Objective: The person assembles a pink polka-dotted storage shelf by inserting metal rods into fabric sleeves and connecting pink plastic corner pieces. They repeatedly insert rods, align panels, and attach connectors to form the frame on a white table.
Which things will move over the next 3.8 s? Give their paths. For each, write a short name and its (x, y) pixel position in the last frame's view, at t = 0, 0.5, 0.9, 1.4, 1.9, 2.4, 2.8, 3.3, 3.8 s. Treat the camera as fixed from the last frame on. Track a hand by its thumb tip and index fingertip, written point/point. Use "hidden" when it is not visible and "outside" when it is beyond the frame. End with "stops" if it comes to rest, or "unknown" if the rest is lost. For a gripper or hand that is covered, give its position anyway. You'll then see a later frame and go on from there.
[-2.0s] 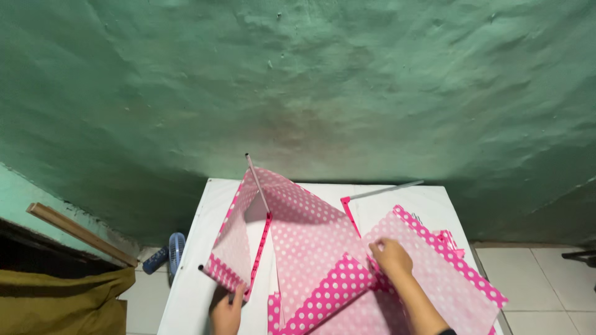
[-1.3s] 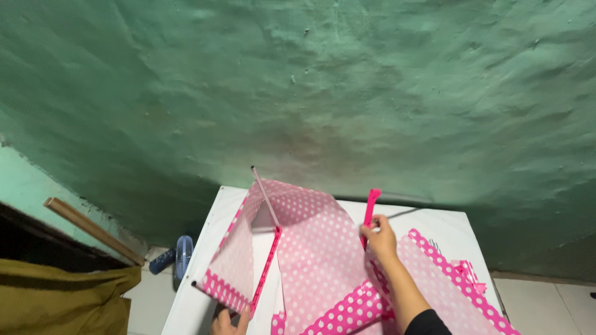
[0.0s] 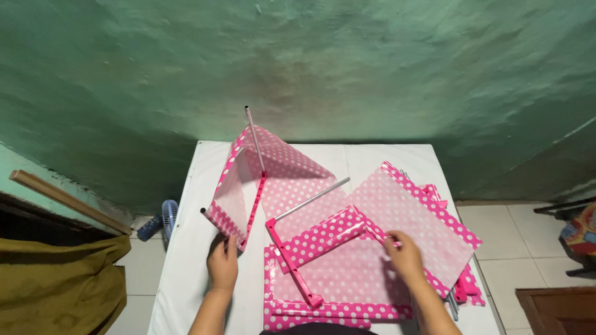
long pink polka-dot fabric cover: (293, 186) (297, 186) (298, 189) (299, 187) (292, 190) (293, 186) (296, 187) (296, 187) (304, 197)
pink connector bar with one rod: (292, 265) (292, 265) (292, 265) (292, 265) (292, 265) (292, 265) (283, 268) (275, 266) (289, 264)
silver metal rod: hidden (406, 297) (412, 315) (421, 306) (430, 298) (366, 246) (352, 225) (373, 211) (363, 205)
left hand: (234, 238)/(231, 237) (235, 238)/(227, 230) (235, 239)/(225, 227) (241, 243)/(222, 230) (237, 238)/(237, 239) (243, 247)/(230, 244) (285, 262)/(264, 251) (277, 257)/(262, 248) (288, 255)/(280, 244)
right hand: (389, 239)/(390, 232) (399, 296)/(408, 302) (412, 330)/(425, 332) (446, 315)/(457, 316) (439, 290)/(445, 288) (398, 289)/(394, 286) (359, 262)/(352, 255) (366, 251)/(364, 244) (353, 254)/(353, 245)

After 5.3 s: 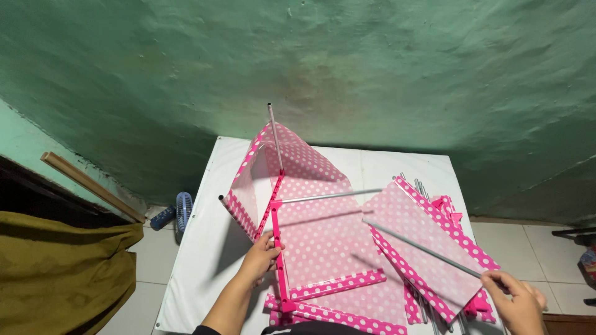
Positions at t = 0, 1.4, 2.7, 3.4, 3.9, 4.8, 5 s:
long pink polka-dot fabric cover: (315, 209) (319, 182) (327, 183) (313, 184) (314, 182) (315, 188) (317, 189)
pink connector bar with one rod: (280, 256) (281, 271) hidden hidden hidden (286, 276) (286, 276)
silver metal rod: (438, 256) (438, 210) (428, 193) (383, 223) (425, 273) (444, 264) (424, 258)
left hand: (280, 249)/(278, 233) (276, 262)/(285, 247) (294, 242)/(293, 233) (318, 234)/(325, 238) (321, 226)/(329, 229) (335, 238)/(342, 240) (345, 241)/(352, 244)
right hand: (485, 283)/(486, 278) (408, 237)/(406, 237) (395, 222)/(398, 220) (382, 258)/(383, 249) (478, 306)/(473, 294) (475, 278)/(475, 267) (434, 264)/(436, 255)

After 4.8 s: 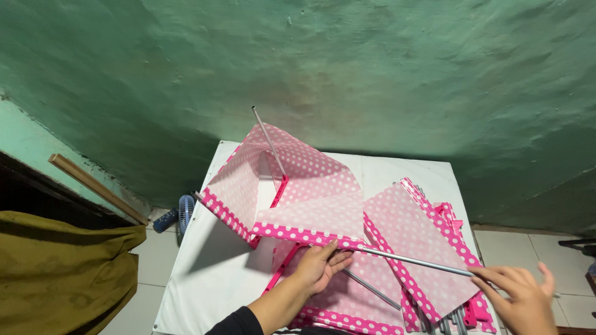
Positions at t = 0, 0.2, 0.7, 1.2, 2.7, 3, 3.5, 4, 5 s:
long pink polka-dot fabric cover: (312, 191) (314, 191) (317, 193) (316, 199) (320, 212) stops
silver metal rod: (442, 268) (421, 262) (373, 257) (332, 251) (424, 239) (404, 230) (357, 178) stops
pink polka-dot fabric shelf panel: (421, 247) (421, 247) (421, 247) (421, 247) (421, 247) (421, 247) (428, 236) (409, 245) (399, 235)
left hand: (333, 241)/(340, 243) (342, 244)/(349, 247) (350, 250)/(357, 254) (354, 250)/(364, 253) (245, 243)/(232, 238) (226, 221)/(208, 209) (226, 215)/(223, 211) stops
right hand: (473, 282)/(473, 272) (431, 268)/(433, 259) (427, 267)/(418, 259) (396, 260)/(384, 256) (463, 269)/(461, 268) (436, 266)/(422, 264) (458, 274)/(465, 267) (436, 291)/(431, 276) (413, 253)/(413, 256)

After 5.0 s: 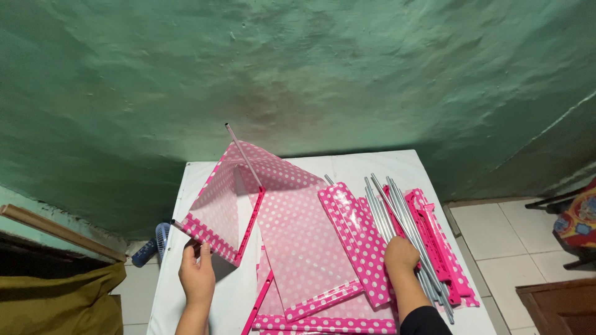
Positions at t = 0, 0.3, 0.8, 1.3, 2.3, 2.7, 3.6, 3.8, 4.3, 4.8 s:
long pink polka-dot fabric cover: (293, 223) (293, 223) (293, 223) (293, 223) (296, 226) (298, 225) (315, 192) (314, 205) (302, 210) (299, 216)
pink connector bar with two rods: (250, 226) (250, 226) (250, 226) (250, 226) (250, 226) (250, 226) (247, 225) (256, 228) (227, 237) (242, 220)
silver metal rod: (407, 239) (401, 231) (399, 218) (409, 216) (378, 260) (375, 237) (428, 217) (418, 223) (389, 246) (371, 248)
left hand: (206, 245)/(203, 239) (208, 246)/(206, 240) (210, 246)/(207, 241) (214, 250)/(207, 246) (256, 286)/(253, 275) (291, 301)/(289, 288) (218, 242)/(215, 240) (233, 246)/(227, 251) (271, 271)/(251, 255) (280, 274)/(277, 257)
right hand: (395, 246)/(396, 248) (395, 242)/(396, 244) (398, 213)/(399, 212) (406, 204)/(405, 208) (370, 269)/(379, 269) (380, 261)/(383, 263) (417, 209)/(422, 213) (402, 223)/(405, 225) (376, 250)/(377, 249) (358, 251)/(357, 248)

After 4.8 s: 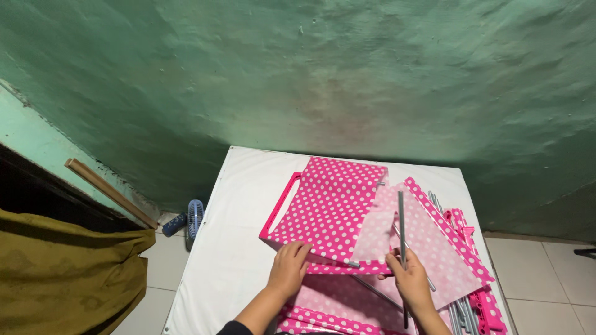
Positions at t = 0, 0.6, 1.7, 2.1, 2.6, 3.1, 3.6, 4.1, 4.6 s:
long pink polka-dot fabric cover: (340, 209) (328, 204) (331, 196) (351, 192) (344, 189) (348, 180) stops
pink connector bar with two rods: (279, 204) (281, 196) (281, 198) (280, 197) (282, 191) stops
silver metal rod: (403, 256) (431, 255) (422, 256) (466, 265) (408, 258) (441, 256) (447, 240) (367, 227) (359, 221)
left hand: (308, 263)/(308, 246) (254, 211)/(252, 210) (269, 218)/(245, 207) (268, 222)/(244, 210) (339, 265)/(354, 249) (313, 233)/(316, 218) (318, 237)/(323, 224) (322, 238)/(326, 228) (323, 234)/(326, 224)
right hand: (389, 256)/(389, 254) (413, 255)/(414, 252) (408, 255)/(408, 253) (444, 259)/(447, 256) (394, 258)/(394, 253) (427, 259)/(425, 243) (431, 248)/(419, 231) (373, 239)/(360, 222) (401, 222)/(425, 195)

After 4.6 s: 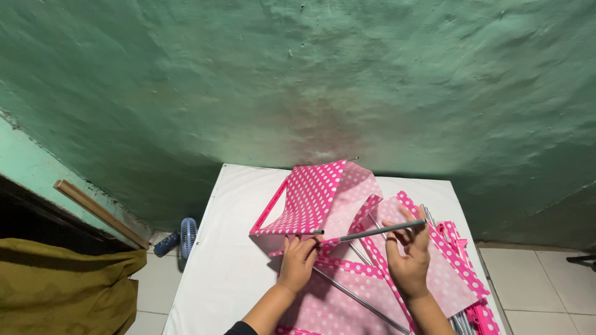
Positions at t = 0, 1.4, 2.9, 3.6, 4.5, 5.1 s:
long pink polka-dot fabric cover: (343, 195) (334, 201) (372, 184) (372, 203) (379, 203) (385, 206)
pink connector bar with two rods: (271, 203) (256, 192) (276, 224) stops
pink connector bar with one rod: (272, 305) (272, 305) (272, 305) (272, 305) (299, 258) (330, 223)
silver metal rod: (352, 237) (351, 252) (463, 271) (481, 280) (482, 283) (484, 302)
left hand: (317, 251)/(320, 240) (256, 213)/(237, 209) (247, 225)/(237, 227) (245, 241)/(218, 230) (303, 249)/(301, 246) (327, 223)/(324, 224)
right hand: (393, 237)/(415, 209) (376, 231)/(371, 228) (491, 254)/(491, 256) (519, 267)/(521, 266) (519, 266)/(519, 268) (530, 283)/(534, 275)

